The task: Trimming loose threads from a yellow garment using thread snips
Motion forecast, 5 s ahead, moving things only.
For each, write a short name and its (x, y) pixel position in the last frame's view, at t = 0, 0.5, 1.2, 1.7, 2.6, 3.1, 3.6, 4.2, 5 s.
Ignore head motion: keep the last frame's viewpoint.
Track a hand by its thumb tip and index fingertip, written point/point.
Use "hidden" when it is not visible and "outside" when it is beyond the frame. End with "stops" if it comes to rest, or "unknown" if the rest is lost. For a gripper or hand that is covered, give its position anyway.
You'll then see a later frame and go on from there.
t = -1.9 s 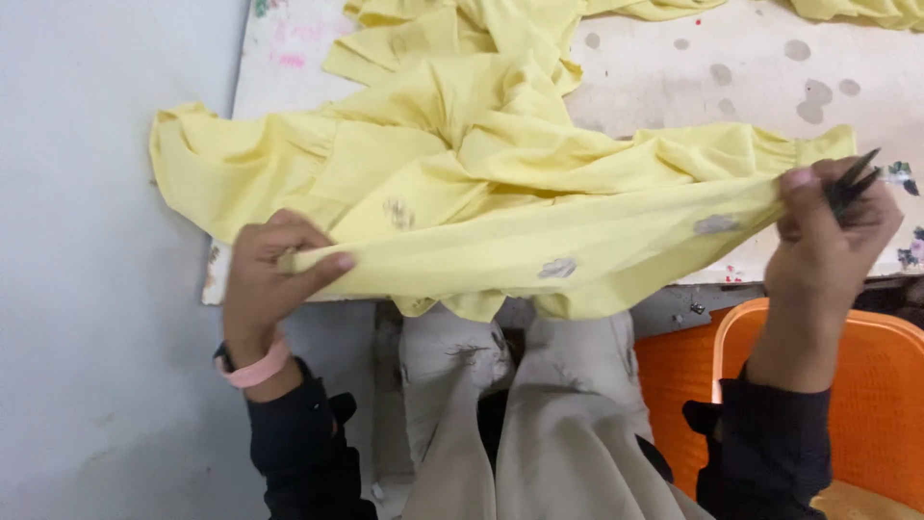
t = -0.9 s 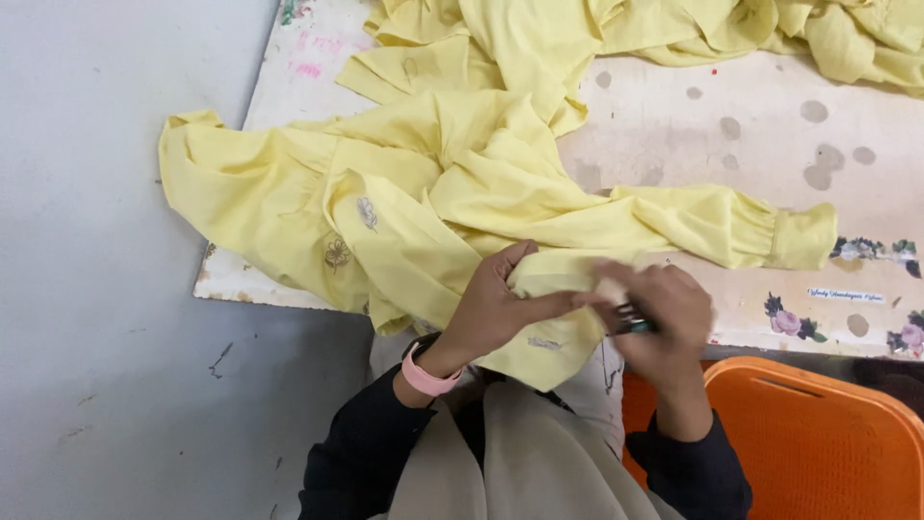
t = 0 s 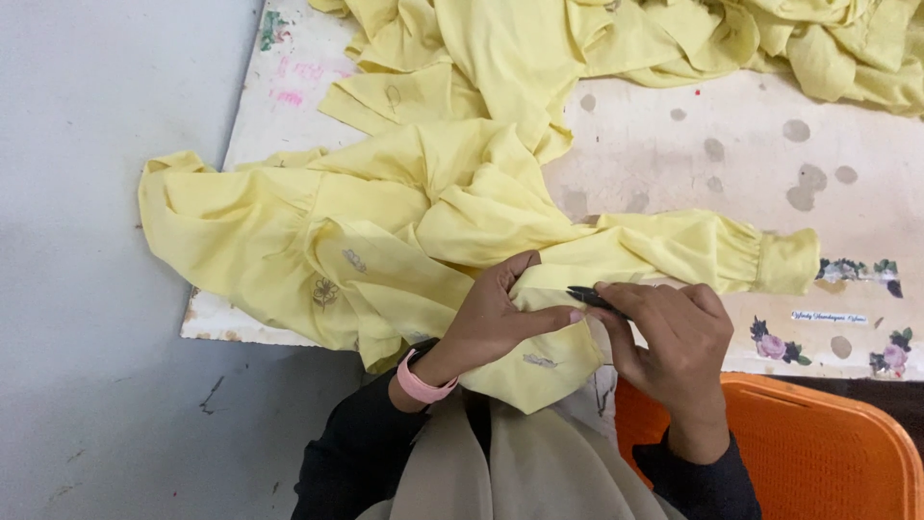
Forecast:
yellow embroidered blouse: (440, 253) (430, 237) (426, 238) (438, 234) (476, 240) (446, 237) (451, 234) (443, 235) (455, 246)
black and teal thread snips: (598, 299) (601, 296) (599, 291) (676, 312) (836, 300) (708, 272) (626, 281) (643, 288) hidden
left hand: (597, 311)/(560, 294) (562, 303)/(536, 280) (548, 303)/(529, 269) (560, 302)/(541, 259) (500, 258)/(465, 246) (540, 259)/(520, 246) (548, 260)/(536, 258) (555, 295)/(540, 277) (407, 251)/(383, 244)
right hand: (596, 300)/(598, 290) (591, 294)/(600, 282) (597, 292)/(604, 281) (656, 288)/(650, 294) (788, 265)/(819, 278) (667, 258)/(712, 246) (608, 274)/(619, 267) (608, 284)/(616, 279) (861, 258)/(866, 292)

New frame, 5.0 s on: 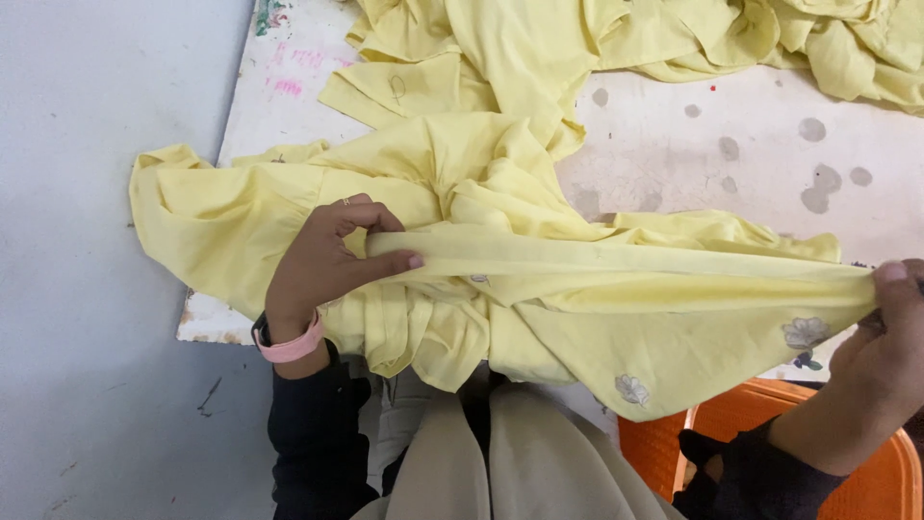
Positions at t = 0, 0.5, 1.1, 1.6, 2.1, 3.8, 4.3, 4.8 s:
yellow embroidered blouse: (469, 253) (477, 288) (476, 275) (461, 261) (456, 264) (475, 278) (492, 278) (502, 278)
black and teal thread snips: hidden hidden (907, 274) (610, 294) (579, 303) hidden (654, 285) (588, 271)
left hand: (421, 260)/(396, 252) (197, 178)/(194, 174) (614, 340)/(605, 339) (572, 313)/(549, 314) (570, 322)/(568, 309) (442, 263)/(443, 262) (483, 256)/(468, 269) (478, 265)/(491, 263)
right hand: (887, 270)/(892, 306) (904, 267)/(880, 278) (845, 245)/(872, 258) (608, 295)/(619, 279) (594, 295)/(590, 295) unknown

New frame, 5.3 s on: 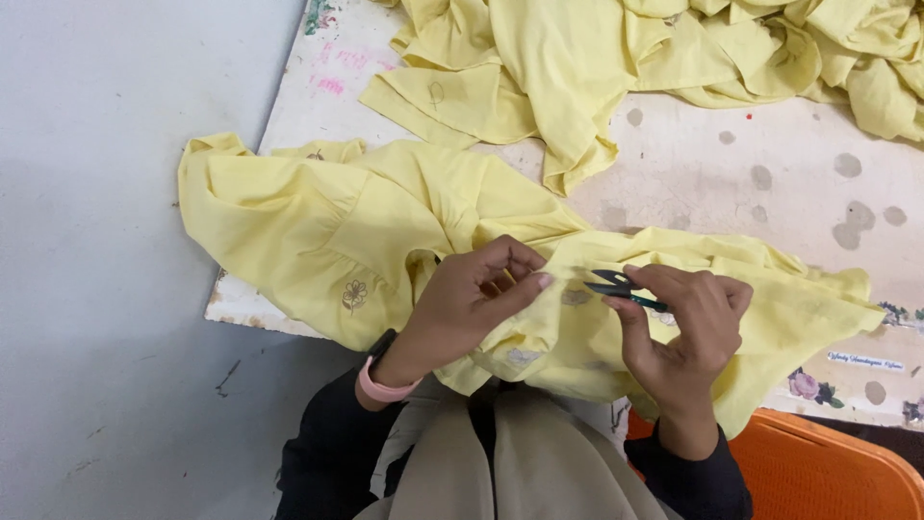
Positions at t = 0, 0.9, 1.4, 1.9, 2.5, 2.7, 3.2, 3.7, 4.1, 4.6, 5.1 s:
yellow embroidered blouse: (541, 296) (575, 267) (518, 261) (523, 255) (515, 248) (509, 234) (511, 255) (525, 262) stops
black and teal thread snips: (627, 290) (625, 199) (624, 160) (546, 301) (536, 256) (524, 251) (563, 285) (606, 292) (605, 286) (574, 278) (583, 273)
left hand: (542, 280)/(543, 272) (461, 226)/(497, 202) (457, 177)/(463, 160) (512, 274)/(495, 252) (500, 234)/(484, 233) (499, 235)/(482, 233) (487, 254)/(483, 206) (498, 264)/(483, 201) (520, 272)/(494, 201) (519, 273)/(493, 202) (520, 276)/(488, 195)

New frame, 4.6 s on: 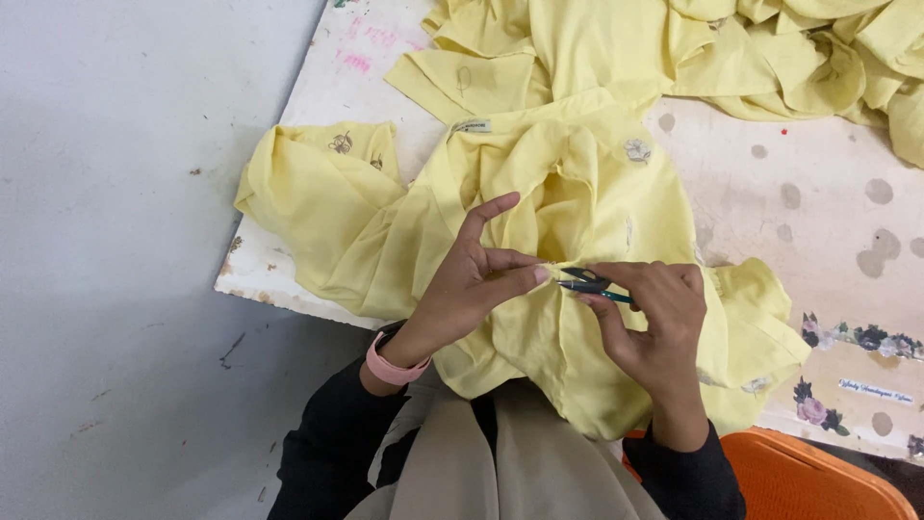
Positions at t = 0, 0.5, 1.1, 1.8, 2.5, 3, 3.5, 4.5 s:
yellow embroidered blouse: (549, 257) (549, 259) (550, 260) (547, 261) (534, 255) (581, 278) (584, 264) (591, 278)
black and teal thread snips: (596, 286) (606, 282) (647, 309) (679, 216) (618, 253) hidden hidden (634, 317)
left hand: (541, 276)/(518, 200) (541, 280)/(514, 192) (528, 270)/(500, 201) (543, 299)/(536, 246) (556, 337)/(573, 313) (357, 213)/(359, 185) (384, 141)/(378, 122) (562, 272)/(553, 265)
right hand: (574, 285)/(586, 263) (586, 274)/(596, 265) (601, 294)/(607, 301) (629, 202)/(634, 189) (589, 249)/(606, 215) unknown

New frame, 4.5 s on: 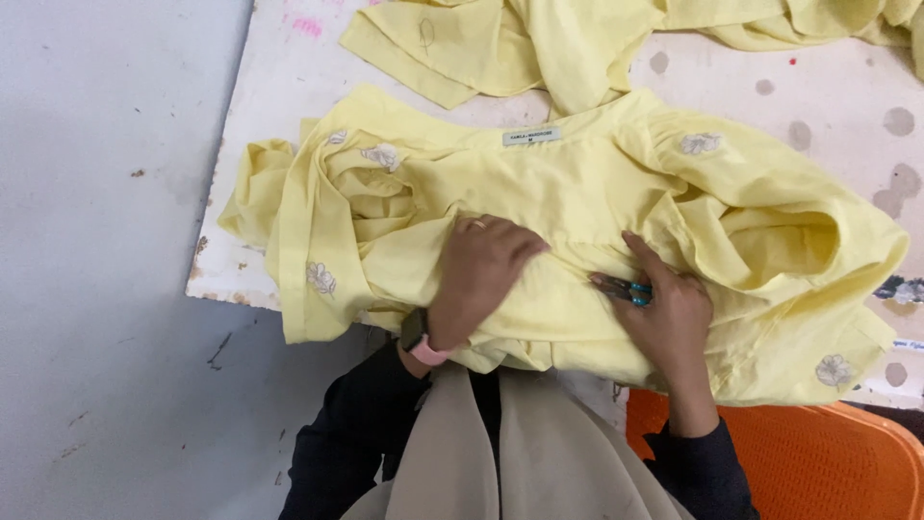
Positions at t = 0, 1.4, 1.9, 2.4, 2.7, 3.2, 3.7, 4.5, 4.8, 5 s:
yellow embroidered blouse: (577, 253) (556, 253) (548, 265) (537, 269) (530, 266) (540, 265) (589, 238) (599, 242) (604, 248) (605, 249)
black and teal thread snips: (625, 290) (491, 236) (552, 366) (516, 299) (509, 297) (519, 294) (548, 285) (596, 270) (636, 288) (576, 325)
left hand: (544, 250)/(535, 243) (349, 372)/(341, 350) (501, 330)/(517, 322) (499, 368)/(513, 355) (457, 397)/(456, 393) (349, 218)/(301, 191) (338, 162)/(393, 143) (521, 279)/(500, 255) (529, 284)/(510, 248) (550, 293)/(524, 259)
right hand: (592, 286)/(628, 238) (503, 241)/(479, 226) (520, 339)/(515, 342) (515, 295)/(520, 284) (506, 293)/(514, 284) (542, 270)/(521, 263) unknown

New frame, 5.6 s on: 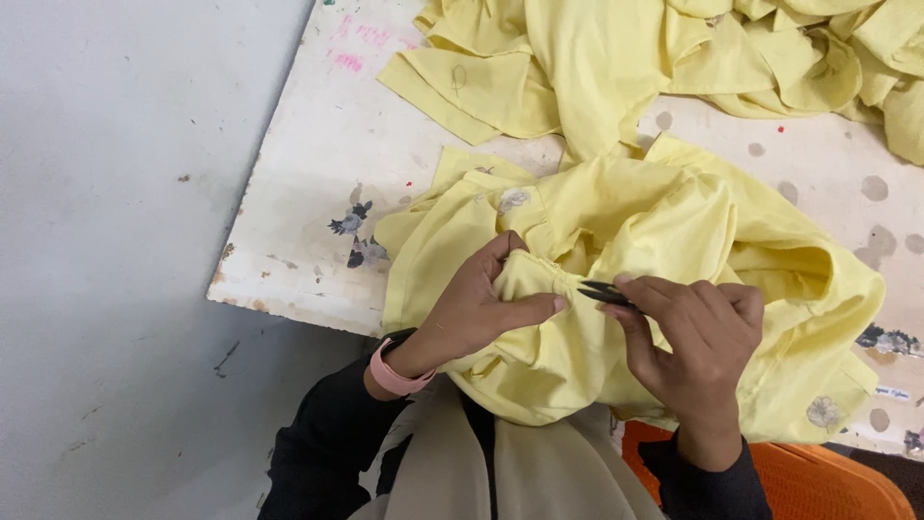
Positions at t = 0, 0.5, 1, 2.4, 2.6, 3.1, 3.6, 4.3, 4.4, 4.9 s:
yellow embroidered blouse: (621, 274) (624, 277) (624, 278) (634, 278) (628, 282) (632, 285) (633, 288) (628, 292) stops
black and teal thread snips: (609, 295) (603, 302) (608, 301) (653, 320) (670, 352) (659, 337) (628, 344) (623, 361) (632, 363) (575, 328)
left hand: (566, 299)/(536, 279) (571, 308)/(538, 284) (571, 309)/(543, 286) (577, 311)/(553, 329) (563, 307)/(545, 338) (559, 312)/(542, 342) (559, 319)/(544, 349) (584, 376)/(563, 373) (595, 406)/(589, 408) (470, 247)/(432, 206)
right hand: (606, 291)/(624, 279) (602, 301)/(616, 291) (605, 298)/(621, 290) (600, 326)/(638, 272) (625, 331)/(624, 336) (617, 353)/(653, 307) (606, 351)/(624, 335) (600, 363)/(620, 350) (600, 363)/(623, 345) (537, 332)/(567, 313)

